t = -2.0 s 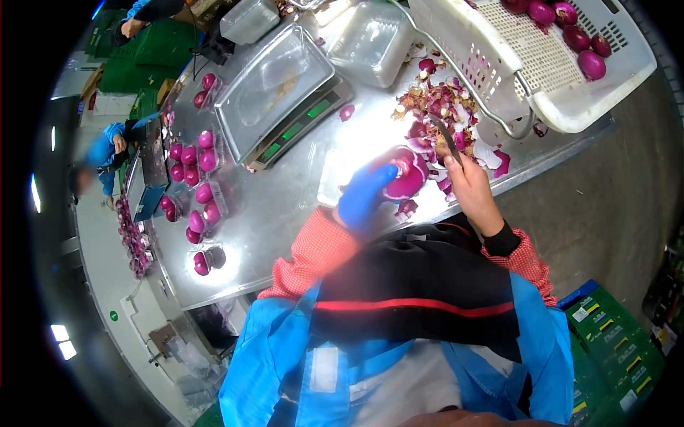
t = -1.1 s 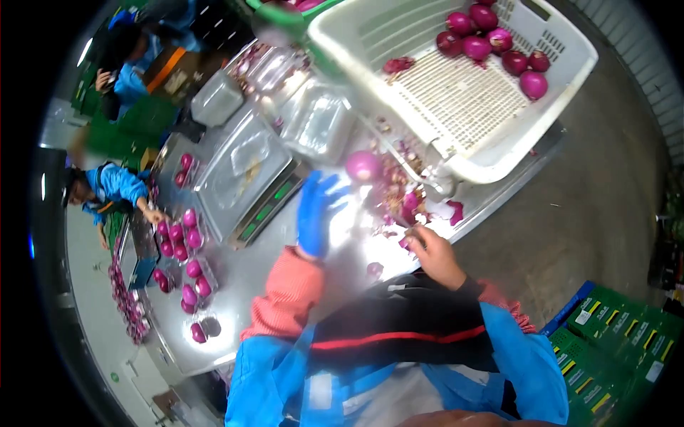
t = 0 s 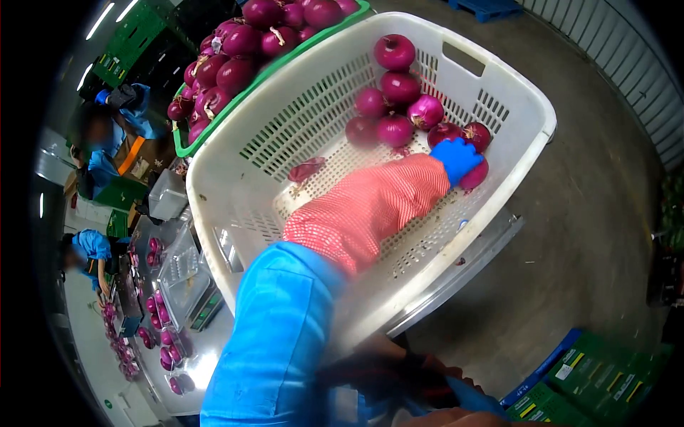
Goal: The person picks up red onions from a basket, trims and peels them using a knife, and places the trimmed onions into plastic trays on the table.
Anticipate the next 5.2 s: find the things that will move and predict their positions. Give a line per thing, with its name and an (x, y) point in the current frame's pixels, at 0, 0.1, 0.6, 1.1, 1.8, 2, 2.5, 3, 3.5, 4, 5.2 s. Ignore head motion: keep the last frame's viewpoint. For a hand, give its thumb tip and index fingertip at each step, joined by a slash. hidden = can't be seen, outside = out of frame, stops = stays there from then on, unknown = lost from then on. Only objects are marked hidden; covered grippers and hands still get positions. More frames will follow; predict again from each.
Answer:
curved knife: hidden hidden hidden hidden hidden (250, 364) (253, 371) (280, 355) (254, 372) (280, 355) (257, 367)
red onion: (472, 173) (472, 172) (449, 188) (441, 175) (189, 333) (227, 358) (244, 387) (245, 394) (235, 379) stops
left hand: (461, 172)/(477, 157) (463, 176)/(479, 159) (440, 208)/(455, 169) (452, 192)/(435, 149) (159, 345)/(186, 301) (204, 365)/(220, 337) (216, 384)/(241, 366) (227, 388)/(237, 373) (232, 394)/(223, 363) (222, 396)/(228, 365) (226, 387)/(233, 357)
right hand: (339, 339)/(341, 335) (341, 339)/(346, 338) (341, 337)/(343, 335) (343, 347)/(340, 333) (292, 372)/(288, 366) (262, 373)/(253, 364) (269, 373)/(250, 362) (291, 365)/(282, 355) (268, 376)/(260, 368) (288, 362)/(283, 350) (272, 369)/(256, 359)

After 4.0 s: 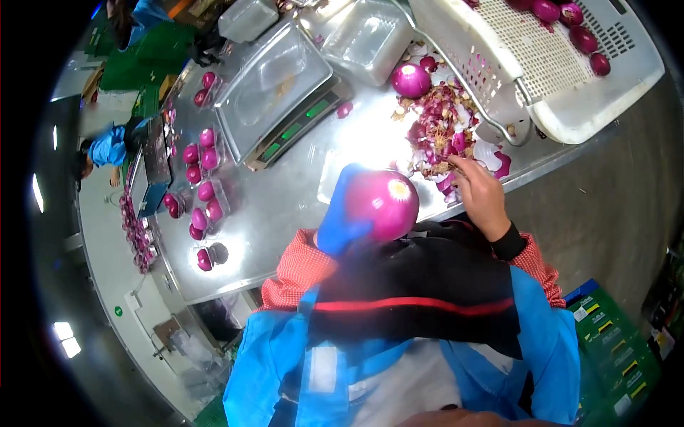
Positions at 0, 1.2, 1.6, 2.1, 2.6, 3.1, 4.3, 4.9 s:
curved knife: (447, 167) (420, 178) (429, 155) (420, 172) (435, 140) (426, 145) (411, 152) (397, 160)
red onion: (383, 206) (389, 199) (391, 182) (385, 176) (384, 189) (248, 134) (233, 129) (236, 124)
clear plastic tray: (274, 75) (274, 75) (274, 75) (274, 75) (274, 75) (274, 75) (230, 232) (210, 254)
left hand: (374, 222)/(375, 173) (381, 206)/(387, 160) (361, 177)/(390, 155) (388, 201)/(366, 142) (391, 212)/(377, 155) (269, 143)/(230, 118) (254, 231)/(251, 227) (251, 126)/(214, 110)
right hand: (456, 178)/(456, 158) (445, 180)/(432, 159) (421, 172)/(410, 158) (442, 184)/(436, 161) (413, 172)/(414, 157) (411, 178)/(411, 177) (400, 180)/(405, 181) (389, 185)/(394, 184)

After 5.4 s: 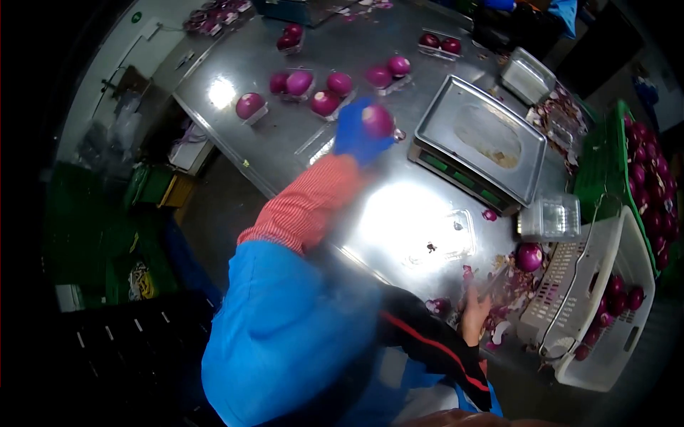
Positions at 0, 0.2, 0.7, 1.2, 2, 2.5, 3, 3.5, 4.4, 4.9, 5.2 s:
curved knife: (492, 282) (487, 264) (469, 250) (474, 255) (490, 295) hidden hidden hidden (540, 326) (510, 312) (500, 313)
red onion: (375, 122) (331, 145) (340, 128) (322, 73) hidden hidden hidden hidden (377, 98) stops
red onion: (635, 298) (635, 298) (635, 298) (635, 298) (635, 298) (635, 298) (634, 300) (632, 301) (519, 305) (499, 296) (492, 312)
clear plastic tray: (322, 143) (322, 143) (340, 112) (324, 65) hidden hidden hidden hidden (386, 102) stops
left hand: (394, 139)/(371, 99) (352, 151)/(325, 125) (345, 142)/(337, 116) (325, 84)/(316, 64) (605, 191)/(629, 187) (618, 317)/(626, 309) (636, 301)/(646, 299) (641, 302)/(640, 298) (521, 297)/(519, 293) (519, 296)/(517, 288) (509, 315)/(512, 300)
right hand: (472, 285)/(471, 289) (465, 274)/(464, 275) (450, 264)/(450, 267) (452, 268)/(455, 268) (489, 299)/(504, 293) (500, 350)/(507, 342) (512, 347)/(508, 341) (504, 345)/(501, 339) (534, 329)/(528, 309) (508, 325)/(520, 320) (504, 324)/(516, 313)

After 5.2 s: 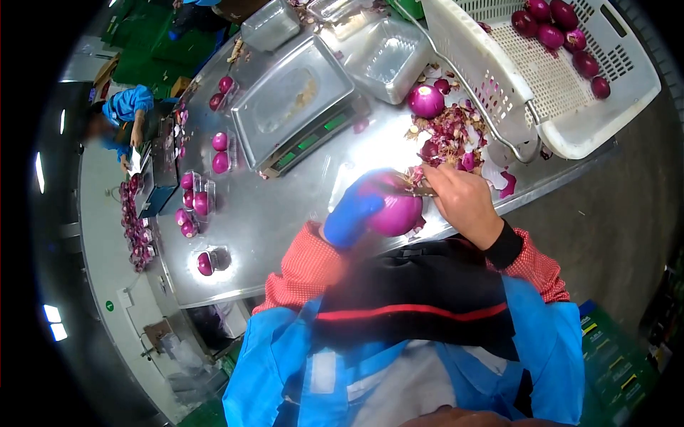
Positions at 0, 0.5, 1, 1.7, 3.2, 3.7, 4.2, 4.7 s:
curved knife: (415, 190) (432, 172) (434, 174) (445, 189) (439, 187) hidden hidden hidden
red onion: (392, 205) (397, 179) (397, 183) (414, 196) (339, 199) (342, 192) stops
left hand: (380, 201)/(395, 174) (373, 172)/(378, 151) (389, 196)/(403, 155) (422, 219)/(415, 163) (344, 192)/(319, 165) (557, 10)/outside (567, 21)/(562, 7) (587, 71)/(601, 64)
right hand: (438, 189)/(427, 170) (429, 188)/(429, 154) (441, 182)/(444, 172) (466, 196)/(463, 178) (438, 198)/(439, 183) (498, 199)/(494, 188) (511, 190)/(504, 185) (504, 192)/(498, 192)

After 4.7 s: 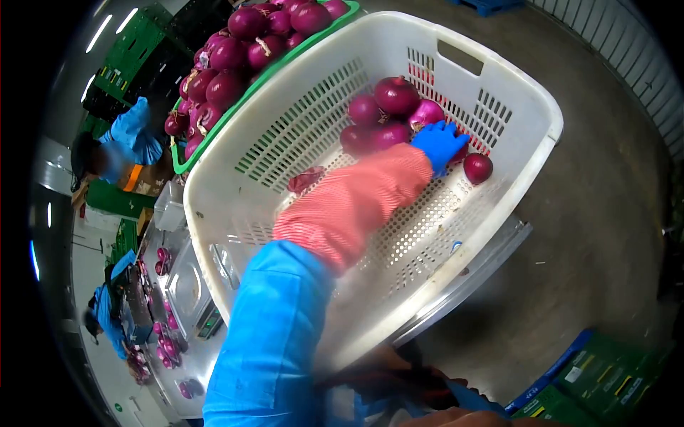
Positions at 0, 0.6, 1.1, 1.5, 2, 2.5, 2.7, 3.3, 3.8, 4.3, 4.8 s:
curved knife: hidden hidden hidden (247, 363) (241, 379) (261, 389) (263, 392) (288, 368) (259, 367) (248, 382) (260, 380)
red onion: (453, 147) (440, 160) (186, 259) (235, 365) (258, 386) (256, 392) (259, 399) (263, 400) (254, 374) (243, 380) (245, 386)
left hand: (446, 160)/(465, 137) (444, 181)/(437, 145) (139, 290)/(172, 241) (205, 372)/(224, 352) (233, 389)/(249, 372) (230, 390)/(253, 379) (232, 398)/(253, 382) (237, 404)/(258, 384) (237, 403)/(234, 365) (220, 390)/(239, 370) (225, 396)/(241, 376)
right hand: (350, 352)/(351, 348) (347, 350)/(350, 342) (324, 377)/(322, 372) (250, 376)/(248, 364) (239, 384)/(244, 377) (275, 393)/(263, 384) (274, 393)/(267, 387) (298, 377)/(288, 366) (256, 373)/(257, 367) (262, 382)/(250, 374) (272, 375)/(259, 366)

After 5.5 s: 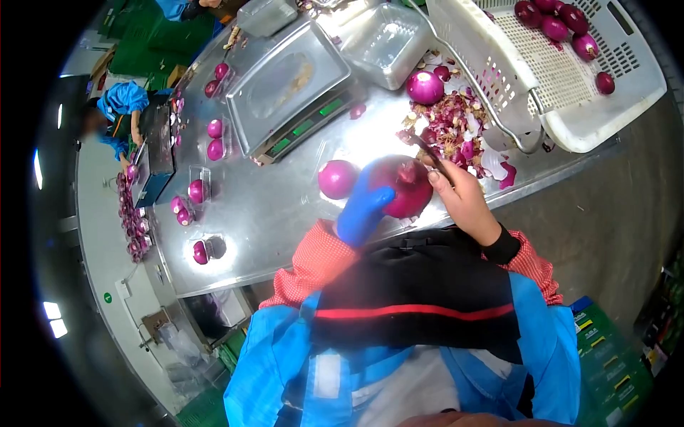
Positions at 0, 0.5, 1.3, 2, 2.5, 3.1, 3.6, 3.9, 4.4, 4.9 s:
curved knife: (432, 158) (415, 177) (433, 145) (431, 172) (350, 136) (358, 123) (347, 141) (363, 127) (384, 161) (378, 170)
red onion: (338, 179) (338, 179) (338, 179) (338, 179) (327, 200) (323, 201) (329, 199) (325, 201) (248, 218) (213, 208)
red onion: (401, 187) (401, 178) (400, 182) (411, 188) (352, 161) (335, 163) (334, 163) (331, 166) (238, 194) (208, 188)
clear plastic tray: (339, 172) (339, 172) (339, 172) (339, 172) (333, 188) (327, 186) (332, 184) (328, 186) (248, 206) (214, 196)
left hand: (393, 189)/(405, 159) (416, 192)/(383, 150) (410, 197)/(393, 154) (375, 192)/(358, 162) (326, 215)/(316, 197) (302, 207)/(294, 197) (310, 198)/(313, 192) (304, 199)/(308, 195) (237, 232)/(235, 236) (226, 194)/(212, 186)
right hand: (433, 177)/(429, 157) (441, 187)/(438, 164) (423, 182)/(422, 176) (426, 182)/(415, 172) (348, 171)/(352, 138) (361, 150)/(361, 143) (353, 161)/(356, 150) (362, 155)/(367, 152) (381, 184)/(388, 182) (378, 191)/(382, 190)

